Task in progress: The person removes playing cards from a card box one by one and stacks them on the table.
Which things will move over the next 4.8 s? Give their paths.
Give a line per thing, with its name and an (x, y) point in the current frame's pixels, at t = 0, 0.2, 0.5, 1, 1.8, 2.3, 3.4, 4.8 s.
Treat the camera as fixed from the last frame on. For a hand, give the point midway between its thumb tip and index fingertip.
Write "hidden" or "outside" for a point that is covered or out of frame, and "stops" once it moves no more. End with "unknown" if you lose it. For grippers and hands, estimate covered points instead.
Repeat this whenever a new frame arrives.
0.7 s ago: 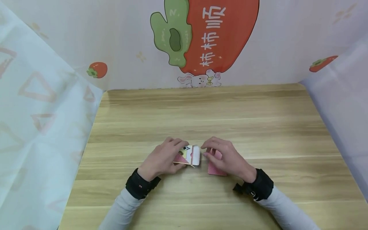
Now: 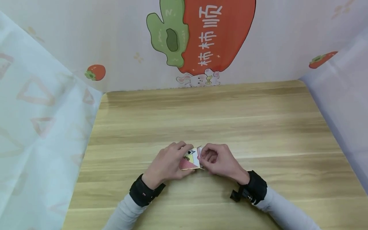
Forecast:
playing card box: (190, 159) (193, 162) (195, 164) (192, 160) (191, 158) (191, 159) (191, 160) (197, 165)
red-backed playing card: hidden hidden hidden (207, 155) (218, 160) (218, 160) (218, 166) (218, 166)
left hand: (191, 160) (193, 163) (195, 165) (192, 161) (189, 160) (190, 161) (191, 161) (197, 166)
right hand: (198, 161) (200, 163) (203, 167) (209, 155) (218, 150) (218, 150) (209, 162) (203, 164)

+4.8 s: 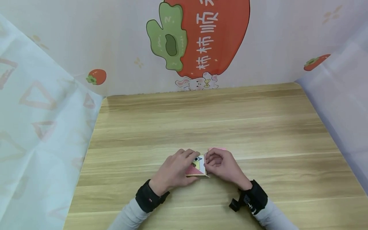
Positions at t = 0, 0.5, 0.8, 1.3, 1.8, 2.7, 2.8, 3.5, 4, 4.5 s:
playing card box: (197, 166) (192, 162) (189, 158) (187, 155) (188, 156) (190, 158) (191, 159) (193, 162) (196, 165) (193, 164)
red-backed playing card: hidden (206, 159) (208, 154) (218, 149) (218, 159) (218, 159) (218, 159) hidden hidden hidden
left hand: (196, 167) (192, 162) (188, 158) (184, 156) (185, 157) (188, 159) (188, 160) (193, 163) (196, 166) (192, 165)
right hand: (202, 164) (206, 160) (214, 151) (224, 144) (220, 151) (221, 150) (221, 149) (205, 158) (202, 164) (203, 164)

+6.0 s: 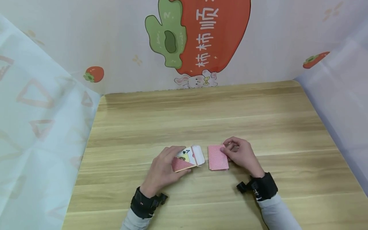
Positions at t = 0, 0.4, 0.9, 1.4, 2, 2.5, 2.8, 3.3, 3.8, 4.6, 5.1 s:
playing card box: (185, 160) (188, 162) (189, 162) (192, 165) (193, 168) (191, 168) (189, 166) stops
red-backed playing card: hidden hidden hidden hidden hidden (209, 164) (213, 160) (224, 160) (224, 157) (221, 157) (224, 156)
left hand: (185, 160) (187, 163) (189, 163) (193, 166) (195, 169) (192, 168) (190, 167) stops
right hand: (220, 149) (221, 149) (218, 149) (202, 163) (203, 169) (205, 167) (211, 161) (220, 149) stops

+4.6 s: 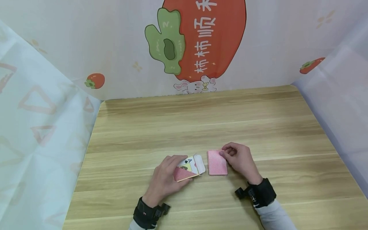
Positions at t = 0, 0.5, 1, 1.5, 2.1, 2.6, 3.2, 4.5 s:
red-backed playing card: hidden hidden hidden hidden hidden hidden (203, 168) (213, 163)
right hand: (219, 153) (220, 154) (220, 154) (214, 154) (199, 170) (199, 172) (199, 172) (215, 158)

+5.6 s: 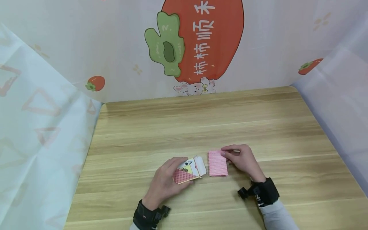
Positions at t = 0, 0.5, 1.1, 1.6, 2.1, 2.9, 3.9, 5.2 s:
red-backed playing card: hidden hidden hidden hidden hidden (200, 169) (202, 166) (217, 164)
right hand: (219, 154) (219, 154) (219, 154) (207, 163) (198, 176) (199, 175) (206, 168) (218, 153)

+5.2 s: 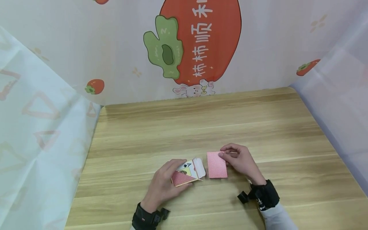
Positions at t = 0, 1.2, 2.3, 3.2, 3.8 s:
red-backed playing card: (217, 165) (217, 166) hidden (217, 155) hidden
right hand: (218, 154) (218, 156) (199, 172) (199, 174) (206, 168)

